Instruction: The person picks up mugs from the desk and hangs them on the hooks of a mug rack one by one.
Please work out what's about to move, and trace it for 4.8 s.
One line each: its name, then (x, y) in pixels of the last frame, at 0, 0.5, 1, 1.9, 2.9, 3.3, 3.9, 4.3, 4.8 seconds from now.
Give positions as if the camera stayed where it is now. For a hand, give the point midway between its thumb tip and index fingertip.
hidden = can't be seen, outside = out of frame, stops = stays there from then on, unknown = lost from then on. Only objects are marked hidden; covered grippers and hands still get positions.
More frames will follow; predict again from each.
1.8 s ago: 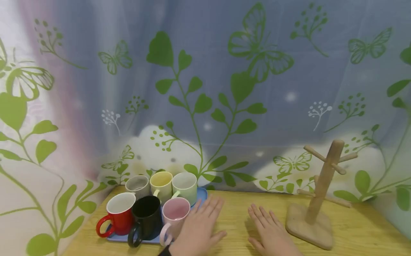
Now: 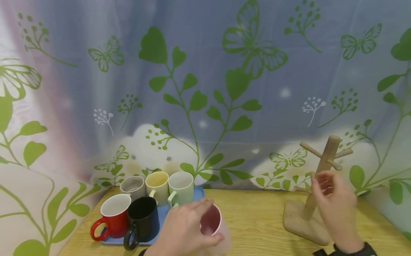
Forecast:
pink mug: (214, 229) (213, 228) (219, 231) (241, 216) (250, 211) (257, 213) (267, 213) (277, 215) (278, 207)
wooden mug rack: (316, 188) (317, 187) (293, 195) stops
left hand: (217, 214) (216, 213) (222, 210) (242, 197) (249, 199) (254, 201) (266, 195) (278, 198) (278, 201)
right hand: (304, 178) (313, 175) (291, 178) (239, 211) (249, 207) unknown

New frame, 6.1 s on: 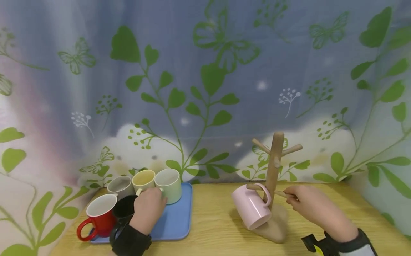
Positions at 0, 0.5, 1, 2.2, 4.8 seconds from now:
pale green ribbed mug: (168, 186) (169, 188) (169, 188) (207, 199) (306, 199)
left hand: (163, 196) (170, 196) (170, 197) (188, 191) (241, 228)
right hand: (281, 197) (282, 198) (277, 208) (244, 191) (302, 181)

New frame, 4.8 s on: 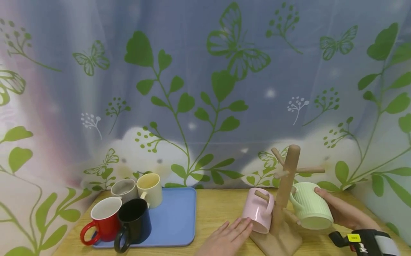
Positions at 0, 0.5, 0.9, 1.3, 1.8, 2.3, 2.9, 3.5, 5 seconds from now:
pale green ribbed mug: (311, 206) (307, 209) (303, 213) (299, 216) (296, 217) (295, 218) (294, 218) (296, 218) (296, 206)
black mug: (134, 221) (134, 221) (134, 221) (134, 221) (134, 221) (134, 221) (136, 219) (159, 220) (301, 245)

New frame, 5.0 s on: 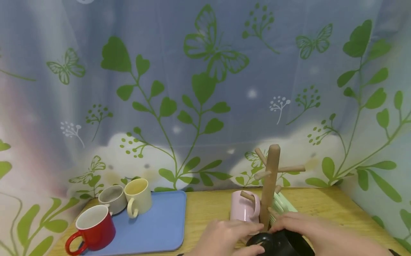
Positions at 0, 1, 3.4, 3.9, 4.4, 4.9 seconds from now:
black mug: (281, 245) (282, 238) (279, 232) stops
pale yellow mug: (138, 196) (138, 196) (137, 196) (142, 196) (160, 203) (195, 182)
left hand: (262, 233) (261, 226) (135, 210) (141, 204) (161, 200) (196, 180)

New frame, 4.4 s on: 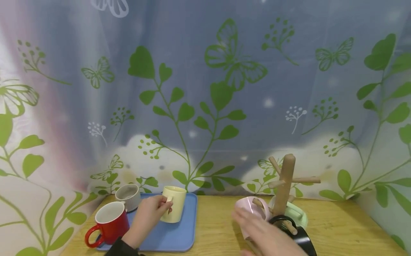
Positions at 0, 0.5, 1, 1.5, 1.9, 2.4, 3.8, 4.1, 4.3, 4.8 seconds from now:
pale yellow mug: (173, 204) (208, 186) (257, 169) (269, 166) (270, 177) (270, 185) stops
blue plastic tray: (156, 227) (156, 227) (156, 227) (156, 227) (156, 227) (156, 227) (150, 216) (161, 219) (167, 220) (161, 214)
left hand: (174, 201) (209, 184) (252, 164) (266, 158) (271, 162) (269, 175) (172, 243) (181, 248) (187, 249) (174, 222)

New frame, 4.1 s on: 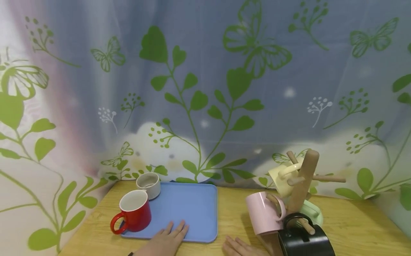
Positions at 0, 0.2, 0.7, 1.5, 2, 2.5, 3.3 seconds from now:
red mug with white inside: (136, 210) (136, 210) (136, 210) (143, 211) (154, 212) (200, 206) (253, 217)
left hand: (190, 239) (196, 240) (184, 214) (137, 217) (148, 212) (187, 207) (230, 219)

